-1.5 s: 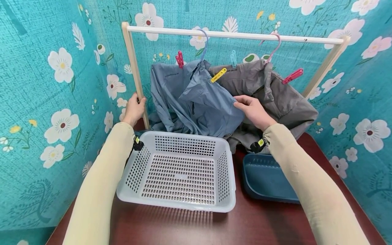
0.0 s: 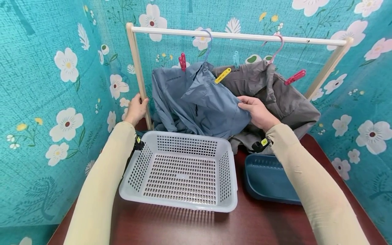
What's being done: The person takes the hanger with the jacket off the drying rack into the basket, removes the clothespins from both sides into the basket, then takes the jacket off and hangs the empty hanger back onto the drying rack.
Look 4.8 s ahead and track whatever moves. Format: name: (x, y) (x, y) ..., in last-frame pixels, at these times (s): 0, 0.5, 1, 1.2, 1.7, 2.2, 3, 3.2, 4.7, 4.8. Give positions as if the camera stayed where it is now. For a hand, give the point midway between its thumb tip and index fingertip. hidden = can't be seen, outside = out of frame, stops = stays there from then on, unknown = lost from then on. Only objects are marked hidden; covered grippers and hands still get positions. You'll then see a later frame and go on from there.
blue jacket: (200, 103) (203, 101) (205, 101) (208, 103) (210, 110) (206, 119) (204, 128) (205, 129) (207, 133) (207, 133)
light blue hanger: (205, 63) (209, 58) (214, 57) (218, 62) (219, 78) (214, 93) (211, 106) (210, 107) (216, 113) (216, 113)
yellow clothespin: (223, 76) (229, 70) (236, 70) (239, 73) (243, 84) (238, 97) (233, 107) (234, 108) (237, 116) (237, 115)
red clothespin: (183, 62) (185, 57) (188, 56) (191, 61) (194, 74) (189, 93) (186, 110) (187, 112) (192, 117) (192, 117)
left hand: (150, 99) (150, 98) (150, 99) (150, 98) (150, 97) (145, 99) (176, 116) (181, 124) (185, 130) (185, 130)
right hand: (238, 102) (245, 97) (253, 99) (257, 102) (261, 112) (258, 121) (257, 128) (258, 128) (245, 111) (244, 110)

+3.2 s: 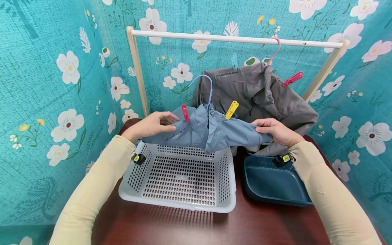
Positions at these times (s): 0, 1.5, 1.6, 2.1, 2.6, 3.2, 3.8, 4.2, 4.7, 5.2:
light blue hanger: (209, 108) (214, 114) (214, 114) (214, 114) (212, 113) (207, 108) (204, 105) stops
yellow clothespin: (232, 110) (236, 117) (236, 116) (235, 116) (241, 114) (252, 125) (260, 137) (260, 150) (258, 159) (254, 168)
right hand: (256, 129) (243, 112) (242, 112) (240, 111) (247, 109) (257, 120) (265, 132) (265, 144) (261, 154) (257, 162)

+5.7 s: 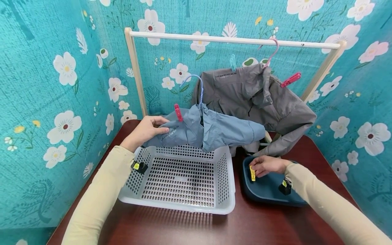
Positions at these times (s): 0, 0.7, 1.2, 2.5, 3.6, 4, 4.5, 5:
blue jacket: (201, 129) (201, 130) (203, 130) (204, 136) stops
light blue hanger: (201, 106) (202, 106) (204, 107) (213, 117) (224, 111) (225, 111) (225, 106) (217, 113)
red clothespin: (179, 113) (180, 113) (182, 114) (191, 122) (197, 126) (198, 126) (200, 124) (216, 126)
left hand: (173, 126) (173, 127) (176, 127) (184, 135) (189, 137) (190, 137) (189, 137) (185, 135)
right hand: (254, 168) (256, 171) (260, 161) (226, 121) (200, 123) (200, 124) (203, 121) (221, 119)

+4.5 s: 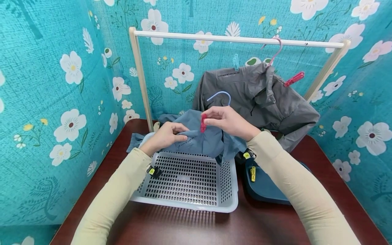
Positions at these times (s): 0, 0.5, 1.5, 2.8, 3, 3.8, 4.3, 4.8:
blue jacket: (205, 140) (206, 137) (206, 131) stops
light blue hanger: (228, 105) (220, 112) (210, 109) stops
red clothespin: (203, 123) (220, 125) (251, 146) (264, 169) (264, 174) (261, 177) stops
left hand: (192, 136) (189, 134) (182, 128) stops
right hand: (206, 120) (224, 119) (255, 139) (266, 164) (265, 169) (263, 172) (267, 168) (259, 153)

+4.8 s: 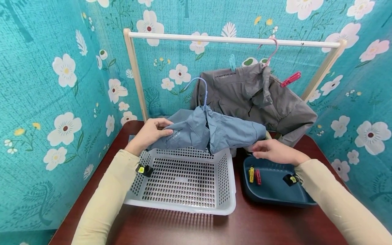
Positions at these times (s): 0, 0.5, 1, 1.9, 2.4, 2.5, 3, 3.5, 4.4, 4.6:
light blue hanger: (205, 109) (206, 110) (207, 109) (199, 111) (195, 112) (194, 111) (185, 115) (182, 118) stops
left hand: (177, 129) (178, 130) (177, 129) (180, 124) (181, 124) (180, 123) (183, 117) (175, 122) stops
right hand: (256, 154) (245, 133) (233, 125) (242, 126) (248, 124) (250, 122) (244, 123) (248, 127) stops

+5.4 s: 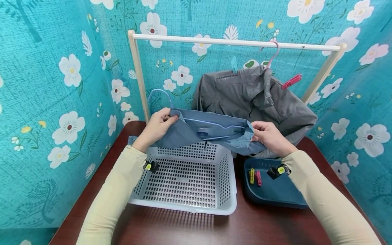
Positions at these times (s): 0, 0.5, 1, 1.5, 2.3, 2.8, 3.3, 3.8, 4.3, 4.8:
blue jacket: (205, 131) (204, 133) (201, 133) (200, 134) (206, 139) (208, 141) (208, 141) (205, 140) stops
light blue hanger: (183, 118) (182, 115) (185, 115) (188, 114) (193, 124) (198, 125) (199, 125) (203, 125) (208, 123) (213, 123)
left hand: (177, 119) (178, 116) (179, 114) (182, 111) (183, 119) (193, 120) (191, 123) (184, 119) (181, 115) (176, 124)
right hand: (252, 130) (247, 136) (233, 148) (227, 156) (241, 130) (239, 133) (240, 140) (247, 138) (254, 137) (259, 136)

